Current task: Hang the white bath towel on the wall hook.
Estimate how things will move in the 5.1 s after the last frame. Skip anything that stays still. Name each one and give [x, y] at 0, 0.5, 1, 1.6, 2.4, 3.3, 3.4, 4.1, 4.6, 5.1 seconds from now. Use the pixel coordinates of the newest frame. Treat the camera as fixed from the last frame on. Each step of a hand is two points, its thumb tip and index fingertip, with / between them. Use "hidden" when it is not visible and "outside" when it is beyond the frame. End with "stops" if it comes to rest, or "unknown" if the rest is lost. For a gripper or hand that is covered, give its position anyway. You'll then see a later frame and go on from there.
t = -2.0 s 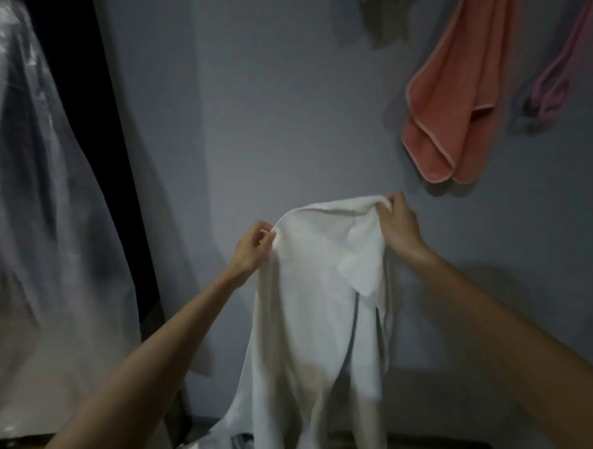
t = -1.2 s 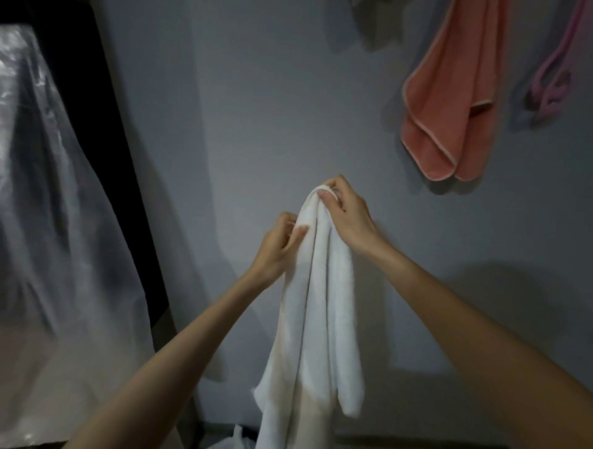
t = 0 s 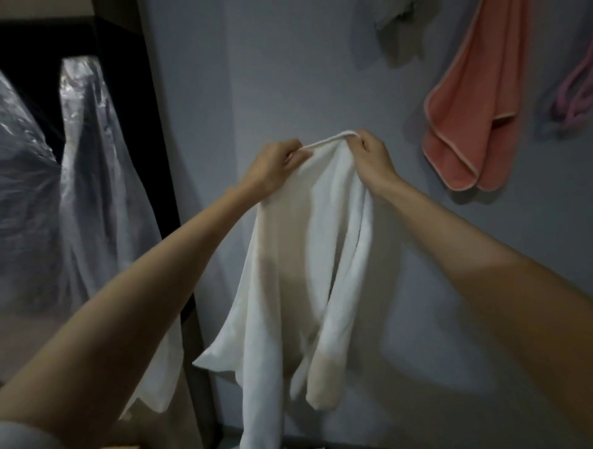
white bath towel: [298, 282] [288, 266] [249, 219] [224, 132] [228, 59] [237, 81] [236, 82] [237, 135] [225, 163] [225, 163]
left hand: [307, 149]/[296, 164] [231, 117]/[224, 132] [224, 42]/[222, 57] outside outside outside outside [206, 50]/[185, 24] [192, 67]/[179, 41] [202, 186]/[199, 158]
right hand: [351, 136]/[347, 151] [287, 113]/[287, 112] [243, 36]/[242, 51] outside outside outside outside [206, 34]/[205, 10] [219, 83]/[217, 57] [235, 183]/[231, 157]

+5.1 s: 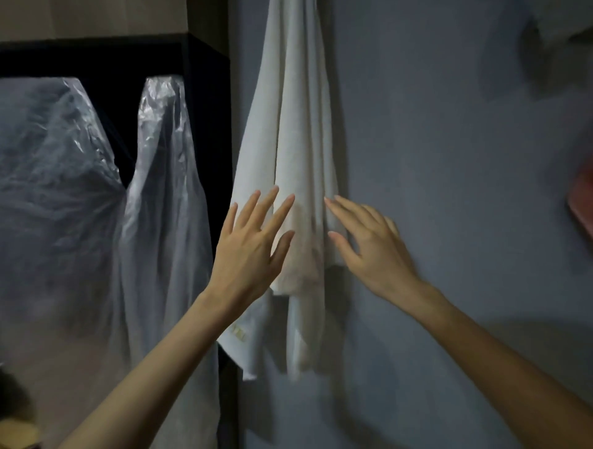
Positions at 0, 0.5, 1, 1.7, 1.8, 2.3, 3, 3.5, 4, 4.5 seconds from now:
left hand: [291, 232]/[289, 196] outside/[268, 393] outside outside outside outside outside [413, 376]/[414, 378] [393, 291]/[391, 299] [363, 315]/[349, 309]
right hand: [333, 232]/[329, 197] outside/[331, 399] outside outside outside outside outside [467, 373]/[488, 395] [534, 315]/[528, 323] [474, 349]/[478, 359]

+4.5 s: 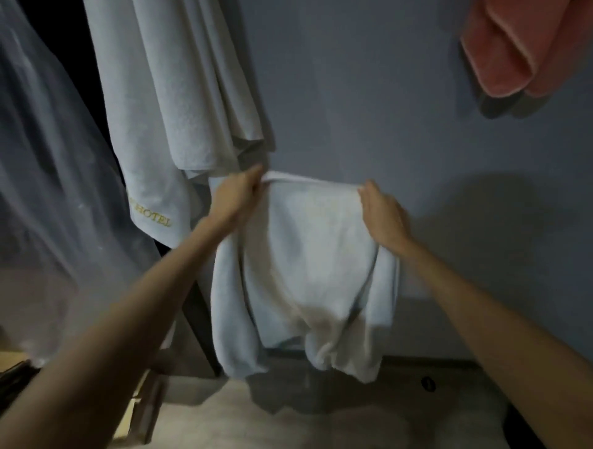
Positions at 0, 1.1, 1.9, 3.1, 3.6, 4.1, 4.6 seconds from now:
white bath towel: [306, 273] [287, 211] [328, 52] outside outside outside outside
left hand: [268, 177]/[258, 177] [246, 10]/[236, 54] outside outside outside outside outside
right hand: [365, 190]/[369, 199] [307, 1]/[313, 25] outside outside outside outside outside

